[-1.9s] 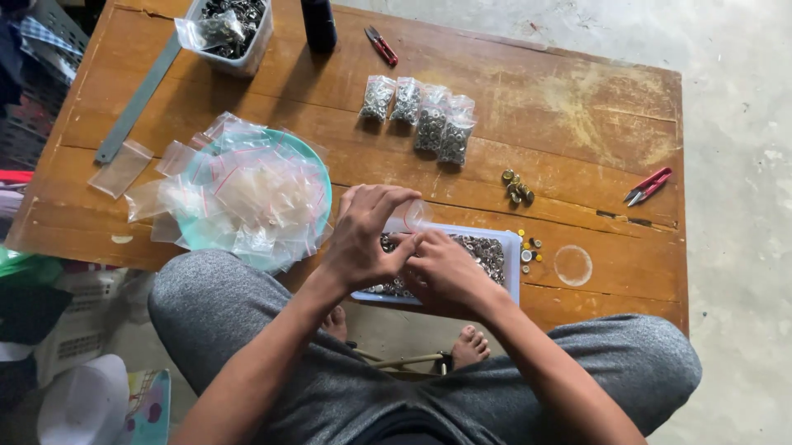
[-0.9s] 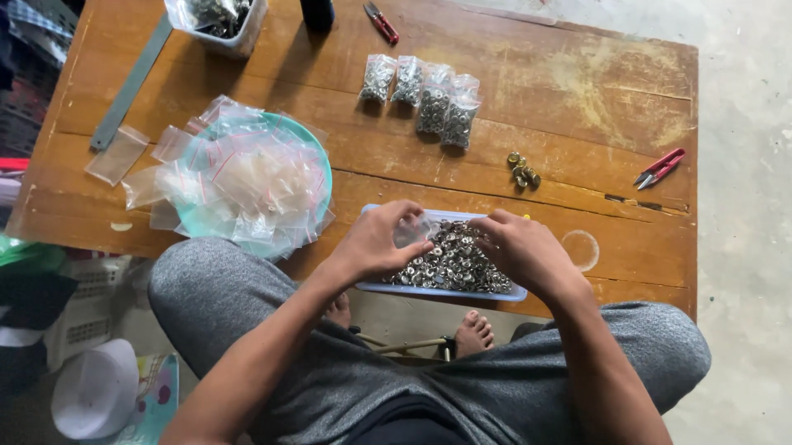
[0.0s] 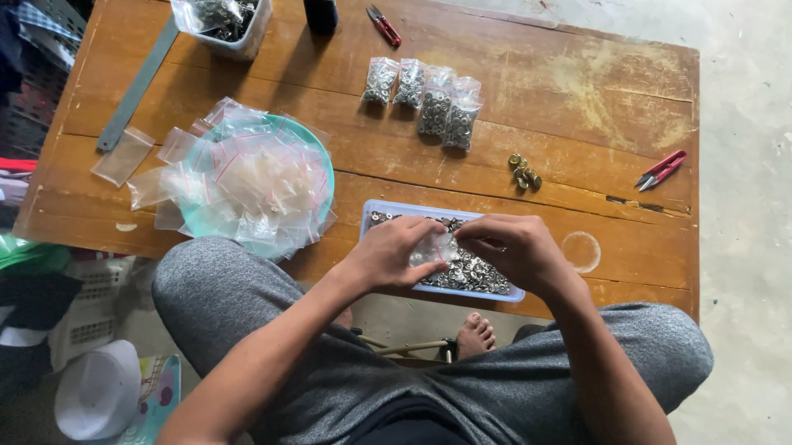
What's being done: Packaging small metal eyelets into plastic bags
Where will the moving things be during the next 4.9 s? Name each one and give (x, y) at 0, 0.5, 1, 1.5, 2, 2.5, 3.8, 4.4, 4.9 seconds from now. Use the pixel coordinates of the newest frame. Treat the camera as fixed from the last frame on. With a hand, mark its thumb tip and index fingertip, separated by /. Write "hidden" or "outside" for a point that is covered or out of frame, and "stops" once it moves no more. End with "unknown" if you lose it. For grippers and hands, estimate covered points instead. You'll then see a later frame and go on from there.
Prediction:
small clear zip bag: (432, 248) (434, 248) (420, 228) (417, 228) (431, 246) (436, 251) (419, 231) (429, 237) (435, 245)
left hand: (437, 265)/(445, 232) (440, 267)/(449, 230) (433, 245)/(429, 213) (436, 238)/(429, 207) (442, 263)/(445, 227) (446, 270)/(452, 231) (441, 243)/(439, 207) (441, 254)/(442, 216) (443, 266)/(453, 227)
right hand: (466, 246)/(453, 239) (473, 242)/(457, 234) (478, 249)/(468, 233) (460, 261)/(448, 258) (466, 238)/(453, 233) (461, 250)/(457, 235) (454, 262)/(450, 261) (473, 242)/(465, 238) (462, 239)/(456, 237)

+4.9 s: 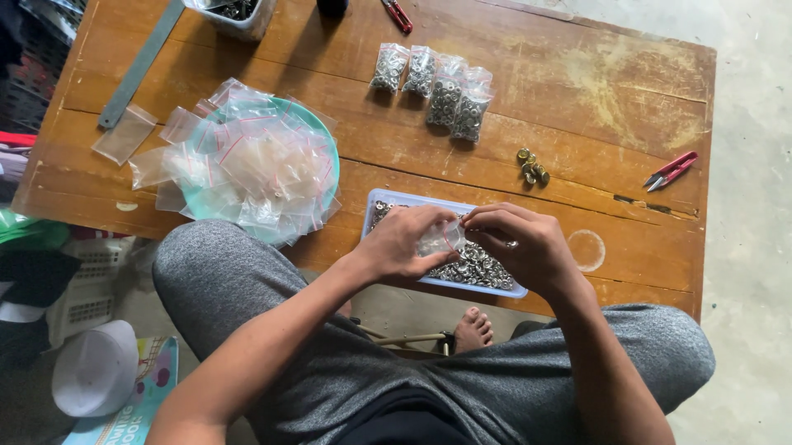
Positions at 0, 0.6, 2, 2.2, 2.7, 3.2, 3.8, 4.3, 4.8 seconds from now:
small clear zip bag: (441, 237) (442, 238) (437, 235) (440, 243) (448, 248) (440, 240) (427, 232) (422, 232) (424, 245)
left hand: (448, 258)/(460, 220) (453, 257)/(460, 221) (446, 256)/(447, 217) (453, 262)/(456, 227) (458, 266)/(462, 230) (453, 258)/(450, 225) (443, 249)/(440, 214) (440, 247)/(438, 215) (445, 258)/(440, 226)
right hand: (469, 232)/(465, 229) (480, 230)/(469, 228) (481, 238)/(478, 233) (473, 244)/(463, 238) (480, 247)/(477, 248) (475, 242)/(477, 244) (461, 249)/(461, 244) (471, 242)/(460, 241) (483, 242)/(468, 238)

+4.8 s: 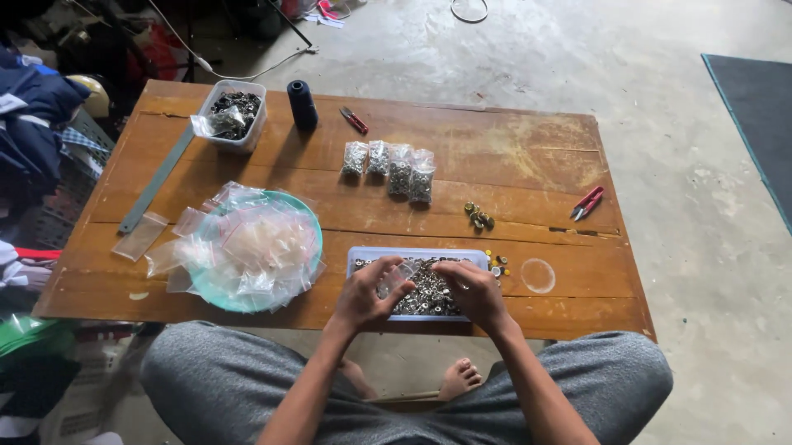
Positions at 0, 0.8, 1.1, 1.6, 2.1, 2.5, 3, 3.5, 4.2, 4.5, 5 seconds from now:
right hand: (443, 273)/(430, 270) (418, 271)/(417, 268) (414, 276)/(407, 273) (421, 284)/(420, 276) (420, 281)/(420, 275) (421, 287)/(419, 282) (427, 278)/(419, 275) (429, 276)/(422, 272) (416, 273)/(412, 266) stops

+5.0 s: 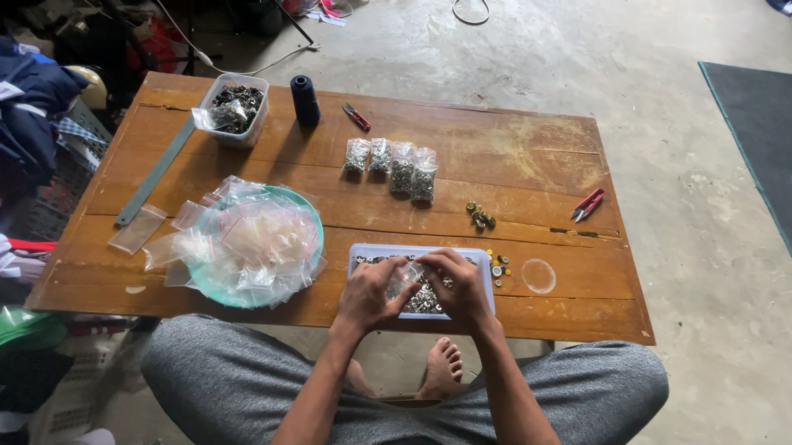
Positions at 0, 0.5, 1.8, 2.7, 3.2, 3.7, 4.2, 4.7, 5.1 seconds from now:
small clear zip bag: (403, 279) (403, 277) (401, 281) (403, 276) (402, 279) (400, 280) (396, 276) (375, 264) (377, 264)
left hand: (417, 289)/(407, 263) (417, 288)/(407, 262) (418, 290)/(407, 265) (416, 287)/(404, 263) (416, 288)/(404, 266) (415, 291)/(404, 267) (411, 282)/(399, 263) (381, 270)/(376, 253) (387, 266)/(383, 244)
right hand: (422, 267)/(415, 261) (420, 283)/(418, 275) (412, 265)/(406, 258) (421, 272)/(416, 268) (416, 268)/(412, 263) (413, 267)/(410, 261) (423, 251)/(422, 254) (380, 282)/(379, 277) (392, 297)/(394, 289)

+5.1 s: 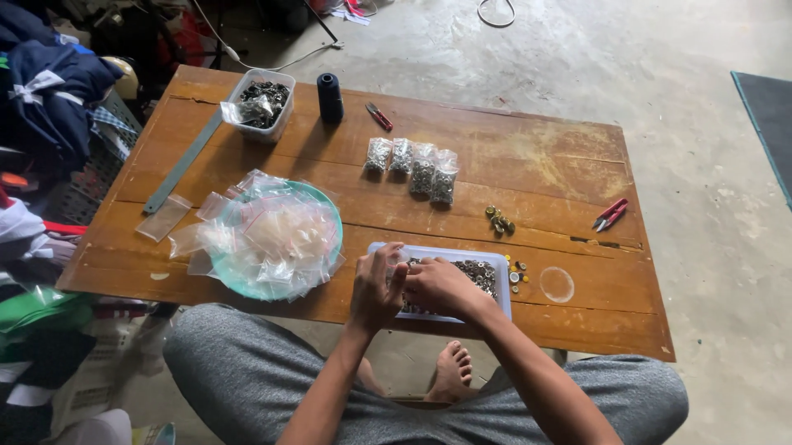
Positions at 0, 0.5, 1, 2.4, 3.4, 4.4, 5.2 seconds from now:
small clear zip bag: (397, 265) (402, 265) (413, 270) stops
left hand: (407, 268)/(404, 245) (415, 272)/(410, 248) (427, 281)/(414, 251) stops
right hand: (408, 298)/(410, 290) (458, 290)/(456, 281) (427, 305)/(435, 266) (420, 277)/(428, 284) (421, 262)/(420, 256) (429, 253)/(427, 264) (439, 261)/(427, 262)

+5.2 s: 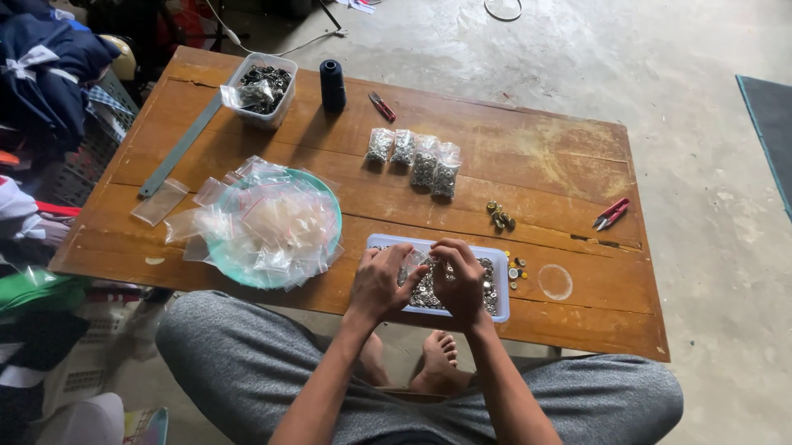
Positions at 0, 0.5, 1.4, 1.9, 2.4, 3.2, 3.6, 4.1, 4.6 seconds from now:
left hand: (427, 271)/(413, 251) (432, 274)/(419, 251) (430, 274)/(416, 250) (430, 273)/(407, 252) (435, 279)/(420, 255) stops
right hand: (441, 255)/(429, 256) (441, 253)/(426, 253) (441, 253)/(407, 245) (437, 270)/(446, 262) (443, 276)/(436, 271) (441, 271)/(429, 260) (441, 268)/(428, 259) (450, 264)/(446, 252) (444, 274)/(436, 270)

